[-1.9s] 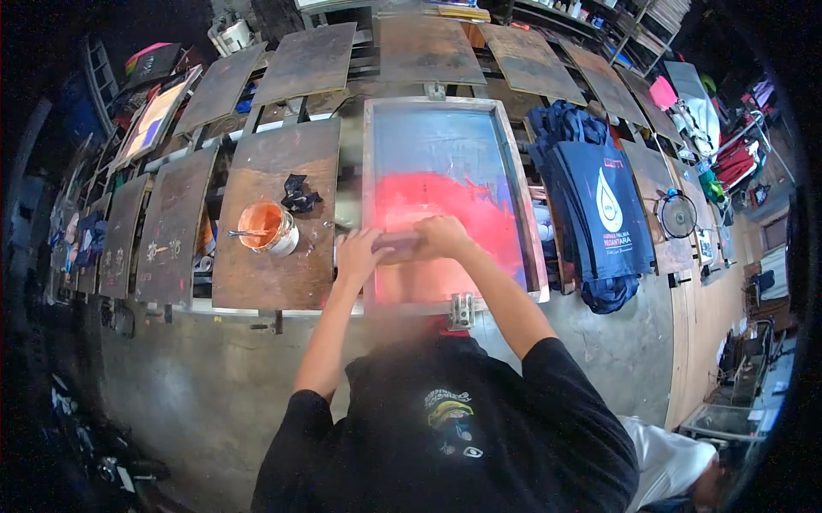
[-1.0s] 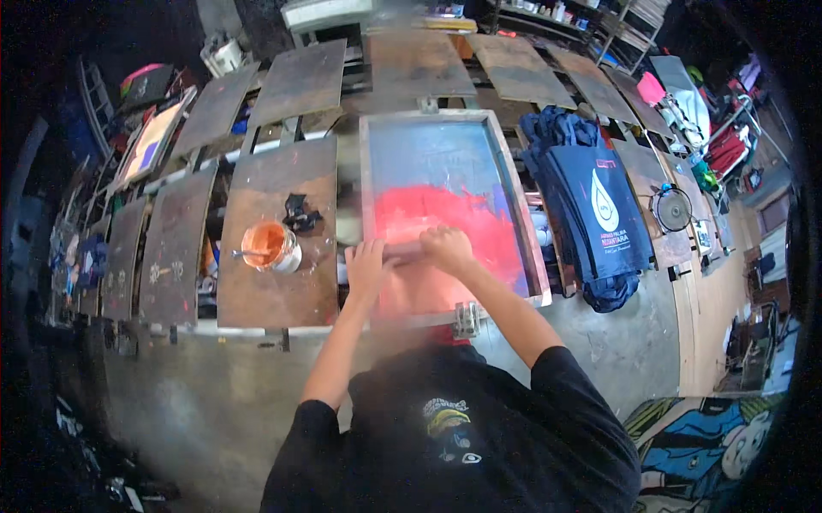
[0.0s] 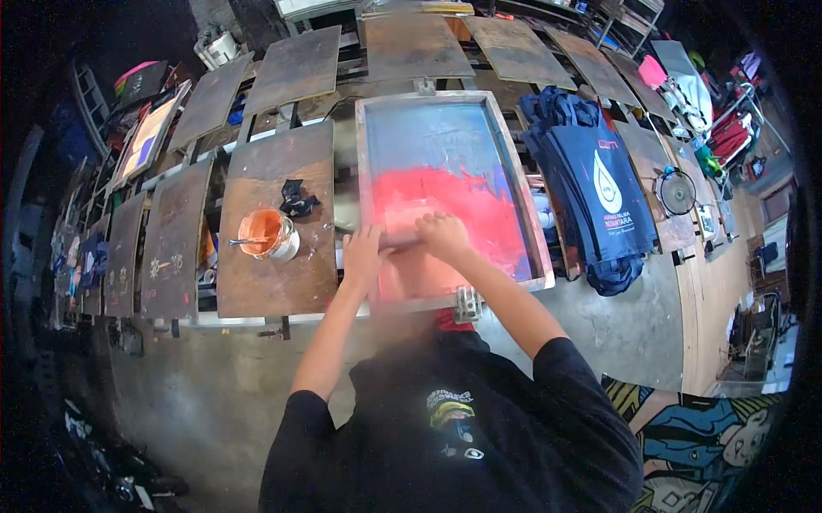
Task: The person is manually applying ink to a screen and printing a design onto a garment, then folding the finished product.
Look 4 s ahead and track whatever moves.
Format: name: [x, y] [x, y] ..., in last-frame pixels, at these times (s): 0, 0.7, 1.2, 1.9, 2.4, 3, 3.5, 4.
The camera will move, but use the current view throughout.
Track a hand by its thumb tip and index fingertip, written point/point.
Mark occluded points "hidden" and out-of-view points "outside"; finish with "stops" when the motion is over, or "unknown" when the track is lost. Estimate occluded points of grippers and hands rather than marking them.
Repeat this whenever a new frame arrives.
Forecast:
wooden squeegee: [401, 241] [412, 262] [402, 218] [410, 275] [407, 230] [399, 202] [402, 217] [409, 238]
left hand: [390, 249]/[381, 231] [399, 270]/[393, 248] [388, 226]/[383, 207] [395, 286]/[383, 270] [392, 236]/[383, 224] [390, 212]/[385, 200] [387, 228]/[383, 215] [390, 252]/[388, 235]
right hand: [422, 240]/[423, 231] [423, 278]/[434, 255] [419, 222]/[427, 212] [439, 268]/[437, 261] [436, 233]/[436, 227] [426, 197]/[425, 195] [429, 220]/[430, 212] [432, 241]/[433, 232]

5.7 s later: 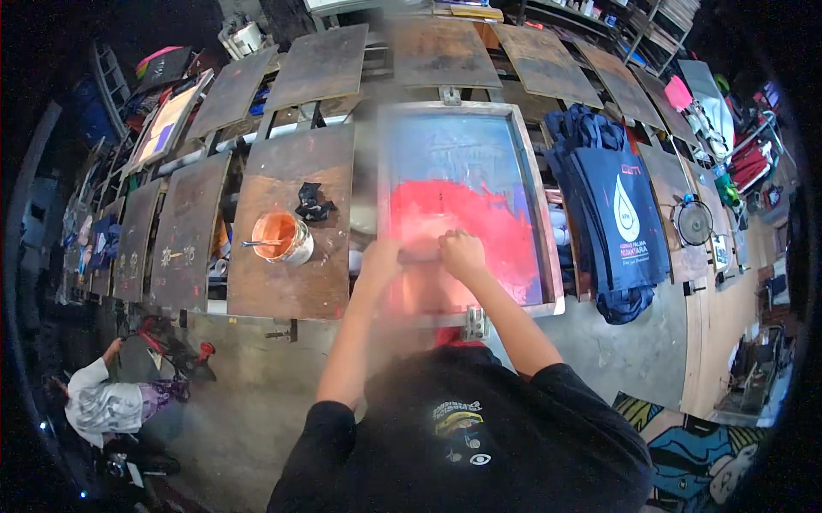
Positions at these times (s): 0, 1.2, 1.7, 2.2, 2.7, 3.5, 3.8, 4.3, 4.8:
wooden squeegee: [420, 258] [431, 295] [424, 258] [421, 284] [415, 206] [420, 260] [426, 286] [418, 282] [420, 217]
left hand: [405, 266]/[400, 252] [419, 304]/[412, 288] [407, 267]/[407, 253] [408, 288]/[400, 275] [405, 214]/[396, 207] [406, 270]/[404, 256] [410, 298]/[408, 281] [409, 298]/[399, 280] [411, 227]/[401, 218]
right hand: [446, 252]/[447, 247] [461, 289]/[462, 285] [450, 255]/[449, 249] [451, 280]/[455, 272] [440, 206]/[444, 206] [447, 258]/[449, 253] [452, 282]/[455, 278] [447, 287]/[448, 275] [446, 223]/[450, 217]

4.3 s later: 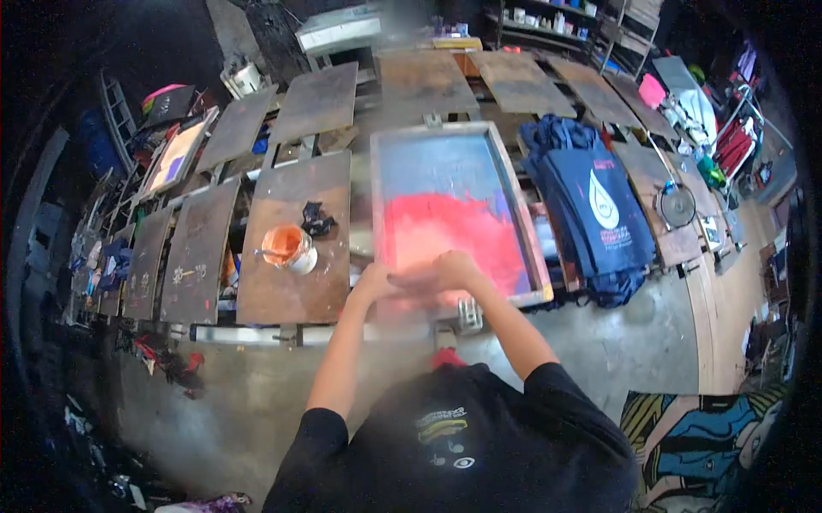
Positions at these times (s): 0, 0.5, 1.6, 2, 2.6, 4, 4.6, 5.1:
wooden squeegee: [414, 281] [412, 224] [418, 269] [422, 292] [421, 283] [409, 271] [400, 244] [419, 292]
left hand: [405, 294]/[396, 279] [404, 233]/[396, 226] [403, 281]/[400, 267] [408, 303]/[404, 290] [407, 289]/[400, 276] [398, 283]/[390, 273] [391, 249]/[384, 236] [412, 303]/[401, 289]
right hand: [441, 285]/[441, 275] [436, 229]/[439, 223] [442, 264]/[442, 263] [446, 294]/[448, 287] [447, 291]/[445, 274] [431, 259]/[429, 256] [429, 247]/[429, 241] [449, 282]/[450, 279]

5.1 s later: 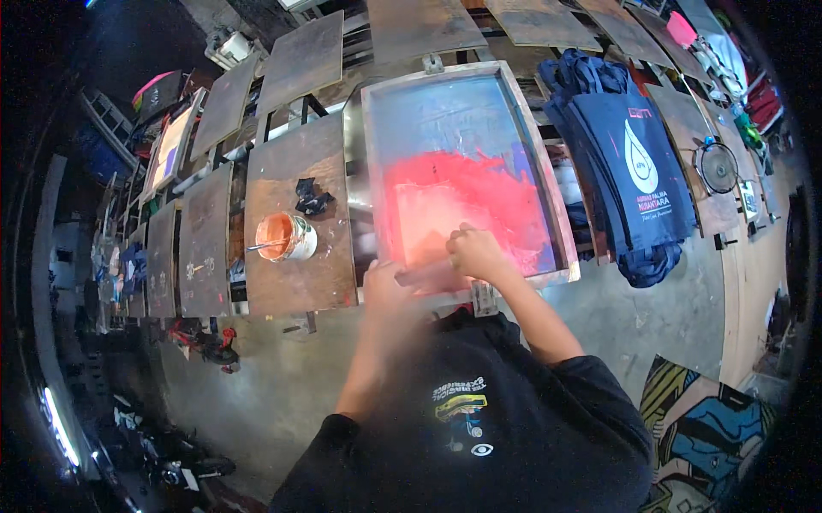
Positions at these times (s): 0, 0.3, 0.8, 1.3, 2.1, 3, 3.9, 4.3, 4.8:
wooden squeegee: [425, 273] [430, 274] [463, 227] [414, 220] [388, 234] [400, 252] stops
left hand: [417, 287]/[404, 272] [419, 290]/[407, 273] [405, 282]/[398, 269] [403, 282]/[396, 273] [404, 290]/[405, 274] [393, 290]/[395, 281] [388, 295]/[388, 289] stops
right hand: [459, 260]/[460, 255] [463, 273]/[464, 262] [470, 257]/[483, 246] [406, 253]/[427, 240] [378, 272]/[400, 253] [554, 251]/[557, 250] [549, 242]/[562, 225] [550, 239]/[562, 232] [554, 239]/[567, 233]

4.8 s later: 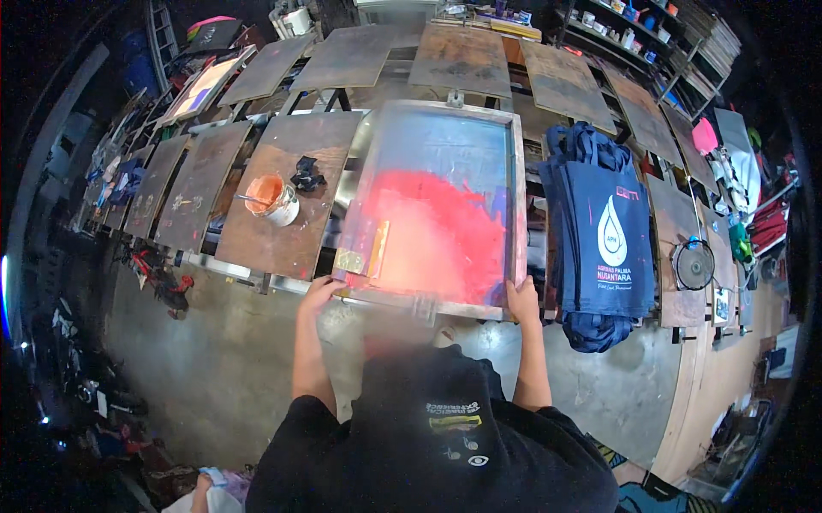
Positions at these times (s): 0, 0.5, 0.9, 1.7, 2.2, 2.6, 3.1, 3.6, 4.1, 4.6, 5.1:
wooden squeegee: [363, 249] [363, 249] [363, 249] [363, 249] [363, 249] [363, 249] [310, 234] [211, 287] [182, 351] [169, 325] [153, 305]
screen printing frame with red and blue mesh: [437, 204] [436, 205] [439, 203] [442, 203] [443, 200] [441, 200] [396, 169] [238, 206] [170, 273] [161, 251] [153, 236]
left hand: [342, 284]/[344, 281] [341, 283]/[343, 280] [341, 285]/[343, 281] [331, 275]/[347, 282] [330, 269]/[347, 270] [327, 272]/[343, 274] [273, 268]/[288, 272] [199, 328]/[206, 323] [183, 386]/[192, 382] [171, 359]/[179, 352] [151, 334]/[160, 330]
right hand: [508, 282]/[523, 281] [511, 282]/[525, 282] [512, 282]/[527, 284] [516, 282]/[531, 283] [510, 287]/[514, 287] [518, 289]/[525, 288] [491, 288]/[505, 284] [357, 284]/[377, 274] [264, 289]/[277, 279] [236, 253]/[245, 245] [215, 244]/[225, 239]

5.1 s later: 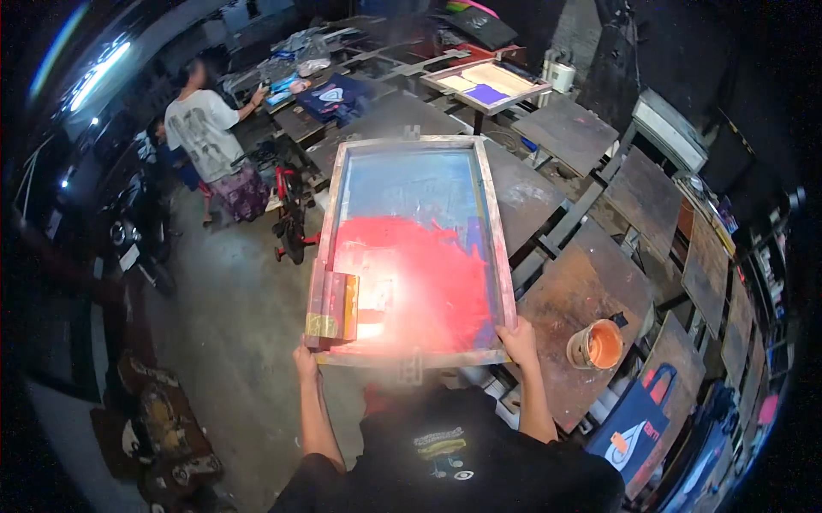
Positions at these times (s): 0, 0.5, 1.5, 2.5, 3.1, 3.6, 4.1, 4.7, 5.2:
wooden squeegee: [331, 307] [320, 245] [355, 177] [350, 163] [347, 166] [347, 166] [347, 166] [347, 166] hidden
screen printing frame with red and blue mesh: [412, 244] [415, 220] [441, 200] [431, 187] [429, 189] [421, 186] [421, 179] stops
left hand: [301, 334]/[316, 336] [287, 264]/[297, 268] [324, 189]/[334, 189] [328, 176]/[329, 187] [326, 172]/[336, 188] [318, 158]/[327, 169] [372, 234]/[383, 235] [360, 428]/[365, 428] [425, 452]/[415, 445]
right hand: [498, 328]/[506, 326] [453, 321]/[461, 322] [418, 276]/[428, 286] [411, 256]/[420, 265] [400, 258]/[414, 265] [399, 264]/[408, 263] [379, 299]/[380, 300] [364, 427]/[367, 429] [415, 455]/[414, 455]

